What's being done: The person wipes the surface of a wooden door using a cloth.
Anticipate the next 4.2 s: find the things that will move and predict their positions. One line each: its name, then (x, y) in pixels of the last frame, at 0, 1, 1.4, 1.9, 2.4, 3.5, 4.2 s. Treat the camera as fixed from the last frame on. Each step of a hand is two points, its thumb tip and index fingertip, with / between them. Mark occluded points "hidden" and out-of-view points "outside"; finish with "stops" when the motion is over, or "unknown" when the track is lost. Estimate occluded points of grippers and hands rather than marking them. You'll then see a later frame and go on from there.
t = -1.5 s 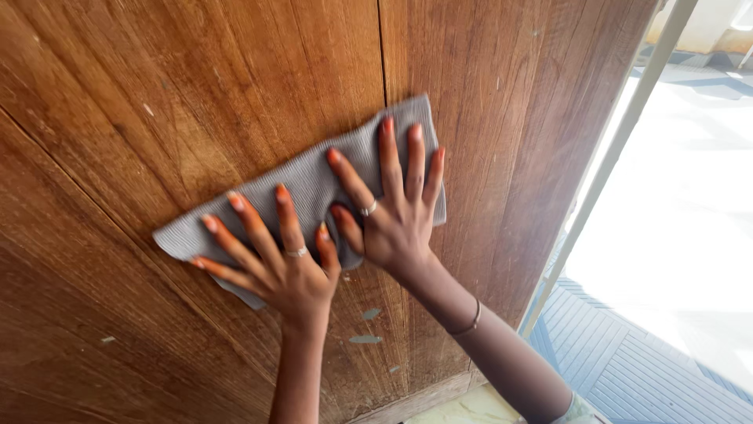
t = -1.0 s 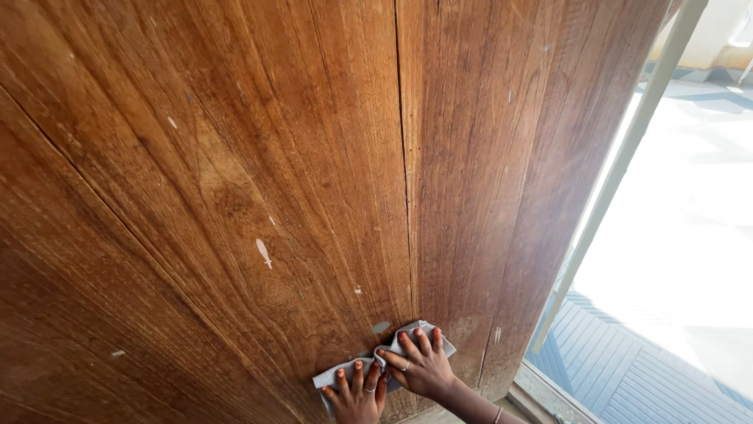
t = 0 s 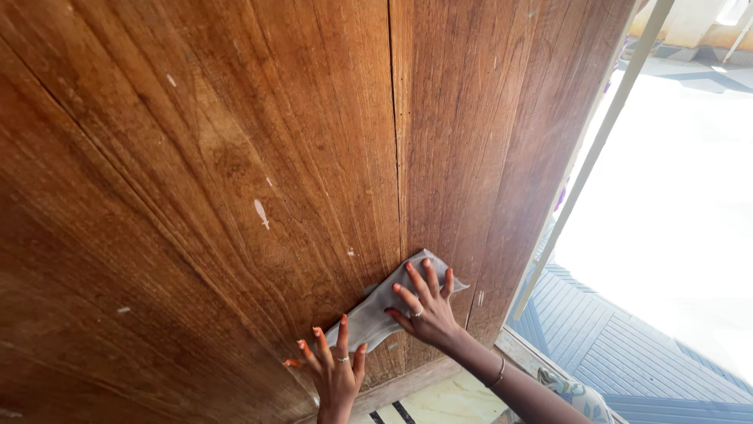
grey cleaning cloth: (386, 306) (474, 216) (494, 162) (503, 132) (528, 66) outside (299, 101)
left hand: (364, 345)/(344, 321) (253, 326)/(194, 318) (251, 315)/(209, 301) (249, 310)/(206, 295) (254, 307)/(213, 294) (268, 302)/(230, 290) (253, 308)/(210, 294)
right hand: (389, 309)/(399, 282) (486, 160)/(510, 142) (510, 111)/(514, 92) (498, 82)/(524, 50) outside outside (231, 158)/(174, 49)

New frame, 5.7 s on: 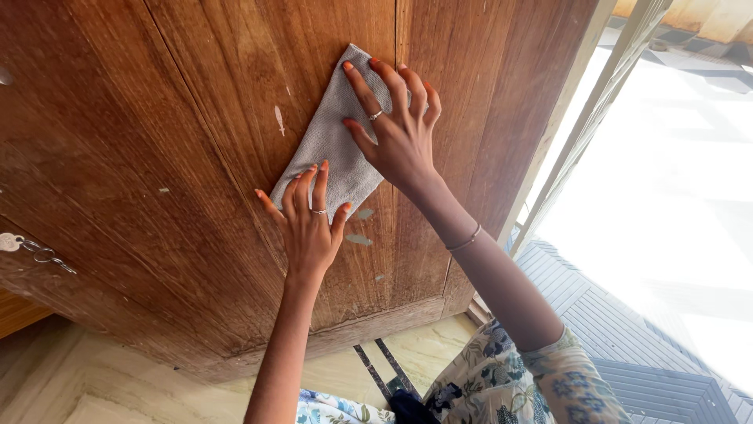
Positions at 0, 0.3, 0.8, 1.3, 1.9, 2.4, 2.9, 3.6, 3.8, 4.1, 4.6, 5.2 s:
grey cleaning cloth: (335, 144) (344, 142) (339, 167) (337, 164) (338, 167) (324, 89) (295, 32) (302, 19) (298, 16) (311, 96) (361, 280) (367, 200)
left hand: (351, 202)/(325, 165) (366, 160)/(340, 130) (379, 173)/(357, 139) (381, 175)/(358, 142) (384, 181)/(358, 144) (333, 96)/(338, 61) (301, 40)/outside (301, 33)/outside (304, 27)/outside (319, 106)/(318, 68) (348, 299)/(357, 275) (355, 222)/(343, 188)
right hand: (345, 124)/(351, 72) (382, 138)/(385, 92) outside (423, 198)/(434, 187) (353, 184)/(355, 142) (348, 114)/(372, 54) (321, 45)/outside (313, 43)/outside (313, 42)/outside (330, 115)/(346, 66) (372, 291)/(376, 263) (365, 219)/(386, 176)

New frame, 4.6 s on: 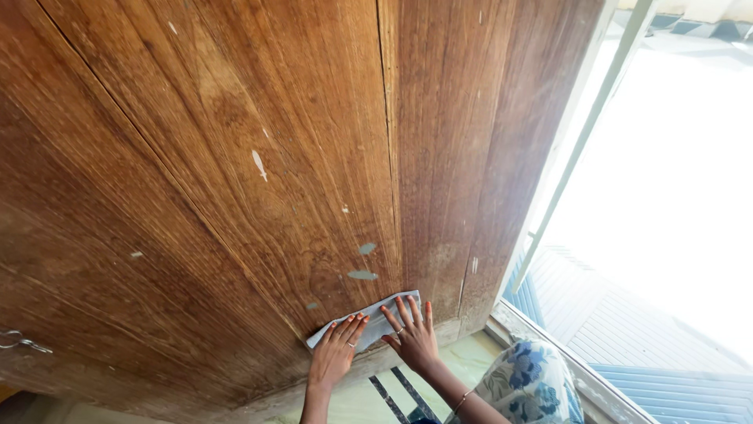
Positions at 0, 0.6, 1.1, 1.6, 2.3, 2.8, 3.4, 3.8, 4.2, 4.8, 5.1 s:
grey cleaning cloth: (367, 323) (363, 247) (312, 90) (264, 36) (357, 283) (337, 260) (179, 314) (204, 308) (355, 252) (467, 216) (445, 216)
left hand: (355, 344)/(363, 317) (353, 271)/(336, 236) (282, 114)/(255, 42) (264, 36)/outside (366, 301)/(348, 286) (299, 285)/(297, 274) (147, 328)/(101, 328) (179, 307)/(122, 320) (338, 275)/(295, 258) (444, 257)/(419, 221) (423, 258)/(393, 227)
right hand: (380, 335)/(382, 304) (363, 269)/(382, 220) (315, 113)/(337, 33) (293, 24)/outside (367, 290)/(356, 276) (353, 271)/(363, 248) (242, 327)/(216, 300) (270, 320)/(248, 287) (392, 245)/(400, 223) (488, 196)/(516, 175) (472, 200)/(490, 182)

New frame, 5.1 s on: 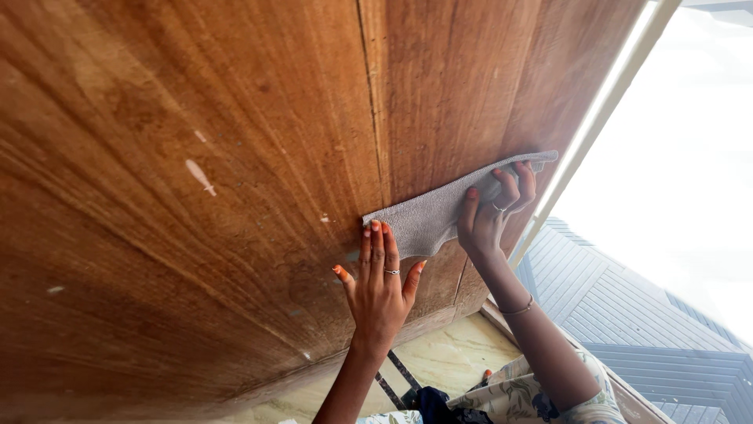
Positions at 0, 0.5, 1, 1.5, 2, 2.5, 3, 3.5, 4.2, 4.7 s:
grey cleaning cloth: (445, 212) (277, 273) (116, 363) (180, 323) (339, 227) (342, 259) (367, 309) (321, 245) (326, 268) (353, 316)
left hand: (420, 262)/(384, 226) (268, 304)/(184, 304) (89, 354)/outside (172, 318)/(64, 347) (340, 274)/(301, 237) (352, 269)/(314, 259) (372, 344)/(358, 312) (340, 287)/(301, 246) (339, 285)/(315, 263) (367, 334)/(359, 313)
right hand: (477, 190)/(501, 171) (309, 259)/(310, 234) (213, 383)/(170, 362) (265, 311)/(243, 285) (390, 218)/(405, 186) (358, 263)/(360, 237) (387, 321)/(373, 301) (332, 271)/(329, 235) (332, 277)/(328, 253) (370, 336)/(367, 315)

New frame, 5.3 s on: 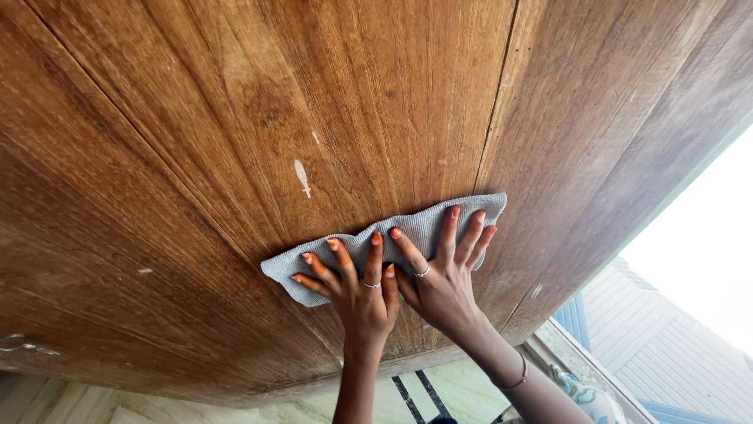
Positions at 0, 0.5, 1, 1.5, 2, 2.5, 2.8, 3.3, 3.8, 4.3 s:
grey cleaning cloth: (386, 245) (388, 263) (402, 321) (379, 262) (374, 260) (397, 298) (399, 318) (390, 261) (473, 230) (576, 207)
left hand: (389, 267)/(376, 240) (395, 282)/(377, 255) (414, 340)/(407, 318) (388, 290)/(364, 263) (373, 271)/(351, 248) (392, 307)/(387, 296) (406, 333)/(404, 313) (398, 281)/(379, 252) (488, 285)/(470, 229) (567, 286)/(561, 224)
right hand: (392, 268)/(393, 234) (395, 275)/(393, 251) (417, 342)/(414, 319) (398, 287)/(397, 257) (382, 273)/(380, 247) (401, 315)/(397, 297) (414, 341)/(411, 319) (402, 280)/(400, 253) (489, 241)/(512, 207) (589, 201)/(632, 177)

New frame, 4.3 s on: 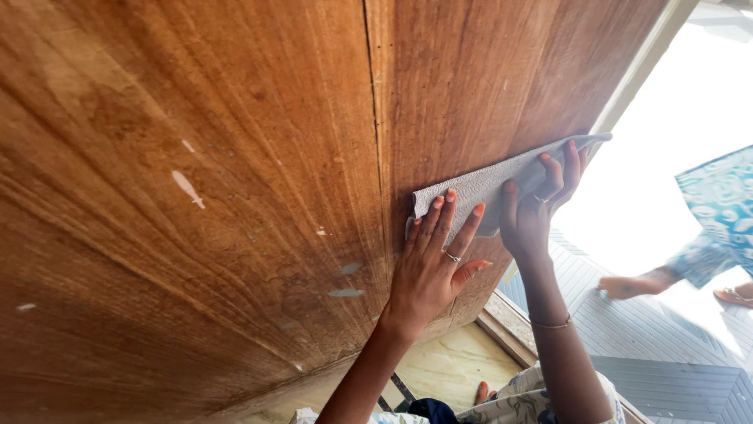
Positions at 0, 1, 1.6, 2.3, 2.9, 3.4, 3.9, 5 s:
grey cleaning cloth: (494, 191) (94, 343) (127, 343) (499, 204) (312, 240) (524, 123) (172, 172) (490, 104)
left hand: (491, 268)/(480, 210) (55, 363)/outside (131, 336)/(22, 358) (412, 297)/(392, 260) (206, 314)/(147, 312) (213, 299)/(159, 297) (205, 308)/(157, 303) (199, 306)/(150, 309)
right hand: (508, 184)/(542, 158) (183, 330)/(145, 311) (228, 328)/(206, 294) (514, 191)/(544, 152) (272, 281)/(242, 249) (548, 60)/(602, 15) (91, 170)/outside (537, 13)/outside

